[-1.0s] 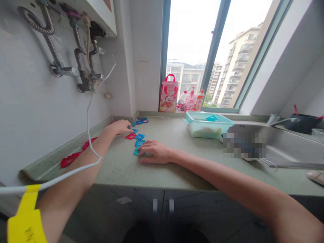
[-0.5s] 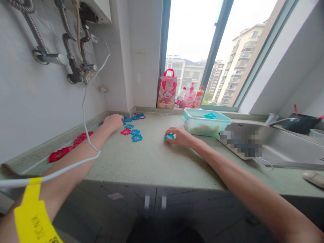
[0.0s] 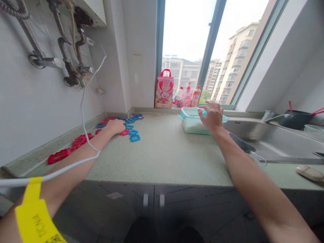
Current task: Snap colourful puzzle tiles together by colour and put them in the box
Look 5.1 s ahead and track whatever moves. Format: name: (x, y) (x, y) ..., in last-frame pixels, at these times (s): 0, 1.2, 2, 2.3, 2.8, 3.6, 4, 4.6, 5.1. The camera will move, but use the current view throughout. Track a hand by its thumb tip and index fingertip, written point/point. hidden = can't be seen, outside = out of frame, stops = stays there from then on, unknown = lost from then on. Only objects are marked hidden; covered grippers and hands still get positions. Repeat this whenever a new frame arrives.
left hand: (124, 127)/(124, 125) (136, 127)/(128, 127) (129, 130)/(128, 123) (139, 126)/(142, 123) (129, 130)/(128, 130) (126, 138)/(123, 135) unknown
right hand: (200, 110)/(198, 109) (173, 131)/(170, 126) (172, 131)/(169, 127) (172, 132)/(169, 129) (172, 133)/(169, 130) (131, 140)/(127, 133) (139, 132)/(139, 129) (151, 126)/(152, 122) (150, 128)/(150, 123)

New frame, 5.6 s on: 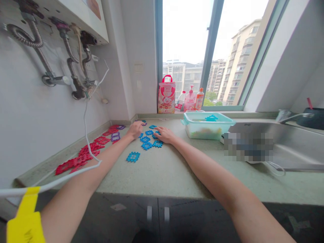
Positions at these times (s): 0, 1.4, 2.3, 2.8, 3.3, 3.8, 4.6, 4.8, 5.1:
left hand: (142, 126)/(145, 124) (145, 123)/(146, 120) (152, 125)/(148, 117) unknown
right hand: (154, 134)/(153, 129) (154, 134)/(153, 129) (153, 134)/(154, 129) (153, 133)/(154, 128) (155, 139)/(156, 133) (167, 144)/(166, 140) (179, 134)/(184, 137) (170, 141)/(168, 130) (165, 147)/(166, 129)

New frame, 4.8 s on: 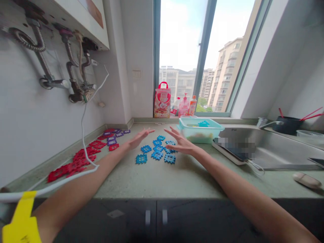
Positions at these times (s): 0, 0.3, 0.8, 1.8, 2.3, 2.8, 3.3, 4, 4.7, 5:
stack of blue puzzle tiles: (170, 143) (170, 143) (170, 143) (172, 144) (165, 150) (168, 148) (169, 157) (164, 151) stops
left hand: (150, 133)/(154, 131) (155, 145)/(151, 132) (147, 141)/(140, 143) (146, 139)/(147, 137) (151, 143)/(146, 134) (151, 142)/(146, 134) (148, 138)/(144, 137) (143, 149)/(137, 148) (154, 154)/(144, 151) (154, 154)/(144, 150)
right hand: (167, 146)/(165, 135) (162, 151)/(163, 134) (169, 144)/(170, 139) (171, 146)/(172, 143) (163, 152)/(166, 149) (167, 152)/(167, 147) (172, 163)/(169, 157) (167, 154)/(164, 149) stops

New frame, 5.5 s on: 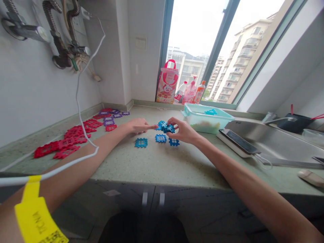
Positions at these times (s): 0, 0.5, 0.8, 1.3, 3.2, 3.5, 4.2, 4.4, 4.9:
stack of blue puzzle tiles: (168, 128) (159, 135) (163, 126) (172, 121) (211, 113) (211, 112) hidden hidden hidden
right hand: (167, 134)/(167, 126) (159, 142)/(158, 134) (161, 133)/(164, 125) (171, 126)/(173, 118) (213, 105)/(214, 112) unknown

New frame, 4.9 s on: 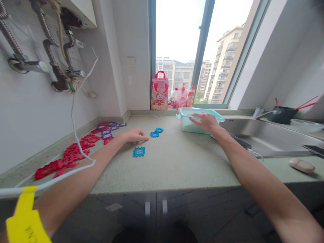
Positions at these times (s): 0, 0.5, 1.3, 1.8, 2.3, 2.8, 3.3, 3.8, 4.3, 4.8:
blue square puzzle tile: (139, 152) (139, 152) (139, 153) (143, 152) (158, 128) (153, 136) (153, 136) (153, 137) (159, 124) hidden
blue square puzzle tile: (154, 134) (154, 134) hidden hidden (153, 135) (151, 130) (152, 136) (152, 137) (159, 123) hidden
blue square puzzle tile: (159, 130) (159, 130) (159, 130) (159, 130) (158, 128) (153, 136) (153, 136) (153, 137) (159, 124) hidden
left hand: (150, 141)/(141, 141) (151, 141)/(142, 141) (149, 134)/(151, 125) (151, 134)/(151, 127) (150, 139)/(151, 134) (147, 132)/(148, 129) (149, 138)/(153, 134) (148, 140)/(151, 136) (150, 137)/(150, 125) (152, 134)/(152, 125)
right hand: (190, 118)/(191, 117) (190, 118)/(192, 120) (140, 154)/(135, 145) (146, 153)/(142, 150) (158, 130)/(158, 128) (156, 139)/(154, 131) (155, 139)/(153, 136) (155, 139)/(153, 137) (164, 129)/(159, 126) (187, 110)/(193, 100)

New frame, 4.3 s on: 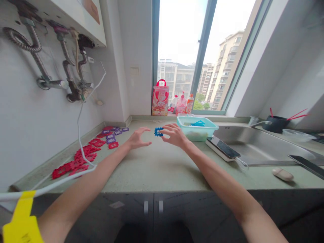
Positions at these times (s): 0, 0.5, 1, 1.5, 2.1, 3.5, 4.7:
purple square puzzle tile: (111, 140) (111, 140) (111, 140) (111, 140) (111, 140) (124, 136) (131, 150)
purple square puzzle tile: hidden hidden hidden hidden hidden (136, 133) (145, 135)
purple square puzzle tile: hidden hidden hidden hidden hidden (117, 128) (130, 128)
left hand: (150, 143)/(151, 132) (152, 141)/(153, 132) (174, 148)/(170, 137) (172, 150)/(167, 152) (169, 148)/(166, 137) (142, 140)/(131, 135) (134, 130)/(129, 129)
right hand: (163, 137)/(159, 134) (184, 120)/(190, 111) unknown

